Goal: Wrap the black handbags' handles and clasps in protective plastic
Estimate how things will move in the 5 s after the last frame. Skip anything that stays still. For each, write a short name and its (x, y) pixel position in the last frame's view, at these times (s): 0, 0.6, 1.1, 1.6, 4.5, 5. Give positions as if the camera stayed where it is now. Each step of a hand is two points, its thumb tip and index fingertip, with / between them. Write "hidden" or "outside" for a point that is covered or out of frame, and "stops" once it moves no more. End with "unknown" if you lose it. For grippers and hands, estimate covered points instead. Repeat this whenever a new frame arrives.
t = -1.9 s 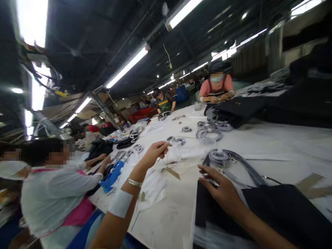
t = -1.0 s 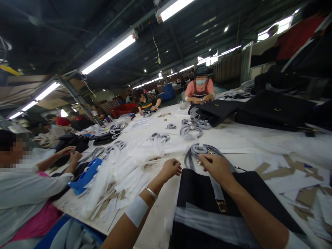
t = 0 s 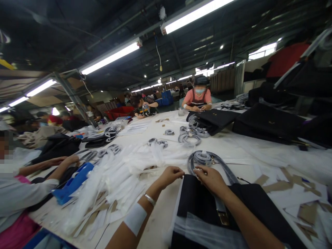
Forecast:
black handbag with plastic band: (226, 216) (226, 216) (226, 216) (228, 219) (161, 126) (161, 126)
brown hang tag on string: hidden (188, 162) (191, 168) (179, 195) hidden hidden
left hand: (186, 173)/(184, 176) (187, 167)/(187, 162) (194, 169)/(194, 164) (176, 196)/(182, 186) unknown
right hand: (194, 170)/(194, 169) (194, 167)/(191, 160) (194, 170)/(189, 168) (201, 165)/(196, 161) outside outside

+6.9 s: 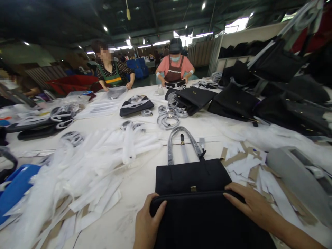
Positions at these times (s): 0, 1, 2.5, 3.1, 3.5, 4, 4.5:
black handbag with gold clasp: (202, 204) (205, 211) (205, 193) (213, 215) (214, 218) (219, 220) (215, 214)
left hand: (163, 200)/(160, 198) (161, 199)/(161, 188) (192, 140)/(184, 133) (211, 176)/(212, 174) (212, 193)/(214, 197) (212, 195)/(213, 197) (193, 197)/(195, 186)
right hand: (225, 194)/(224, 190) (259, 211)/(253, 190) (189, 155)/(191, 157) (207, 169)/(198, 161) (206, 167)/(199, 162) (219, 170)/(209, 164) unknown

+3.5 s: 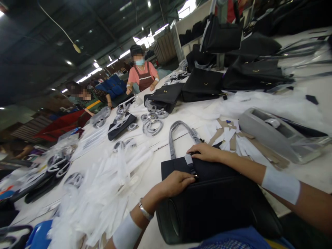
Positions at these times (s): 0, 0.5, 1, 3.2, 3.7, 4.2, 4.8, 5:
black handbag with gold clasp: (213, 197) (214, 197) (211, 194) (197, 189) stops
left hand: (195, 179)/(201, 181) (195, 181)/(200, 181) (183, 189)/(183, 178) (138, 195)/(141, 187) (162, 160)/(161, 159) (159, 161)/(159, 160) (164, 170)/(164, 167) (164, 171)/(163, 167)

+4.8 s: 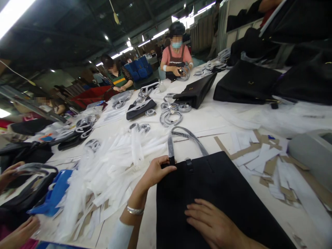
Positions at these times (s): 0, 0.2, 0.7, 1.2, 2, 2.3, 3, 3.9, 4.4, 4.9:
left hand: (177, 167)/(176, 164) (175, 168)/(175, 163) (185, 187)/(185, 173) (186, 187)/(186, 174) (168, 164)/(171, 159) (169, 163)/(173, 160) (173, 160)/(175, 155) (173, 164)/(177, 163) (168, 166)/(173, 161) (206, 218)/(202, 191)
right hand: (201, 226)/(187, 222) (202, 222)/(188, 219) (200, 206)/(190, 202) (177, 159)/(171, 157) (180, 155)/(176, 155) (180, 155)/(175, 157) (177, 158)/(173, 158) (175, 150)/(173, 152) (179, 146)/(177, 144) (188, 168)/(183, 164)

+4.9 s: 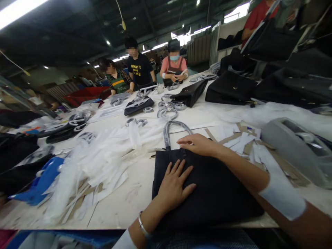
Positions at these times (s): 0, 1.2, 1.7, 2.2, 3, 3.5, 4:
black handbag with gold clasp: (202, 187) (194, 173) (199, 177) (192, 165) (182, 160) stops
left hand: (196, 187)/(193, 167) (154, 176)/(144, 165) (156, 183)/(147, 162) (158, 169)/(157, 166) (193, 183)/(191, 166) (192, 177)/(194, 164) unknown
right hand: (183, 146)/(178, 144) (236, 155)/(239, 155) (238, 170)/(235, 150) unknown

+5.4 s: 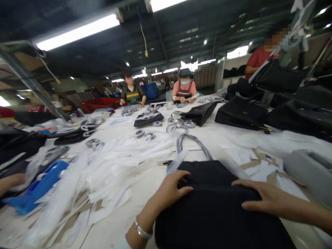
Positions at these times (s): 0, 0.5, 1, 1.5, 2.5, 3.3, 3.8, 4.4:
black handbag with gold clasp: (213, 204) (202, 185) (212, 207) (214, 210) (211, 201) (184, 173) (208, 211) (211, 209)
white protective wrapping strip: (176, 163) (158, 170) (158, 170) hidden hidden (165, 104) (145, 178) (147, 174)
left hand: (192, 189)/(190, 175) (168, 210)/(165, 185) (165, 188)/(162, 176) (165, 188)/(163, 178) (208, 203)/(206, 187) (183, 189)/(187, 169) unknown

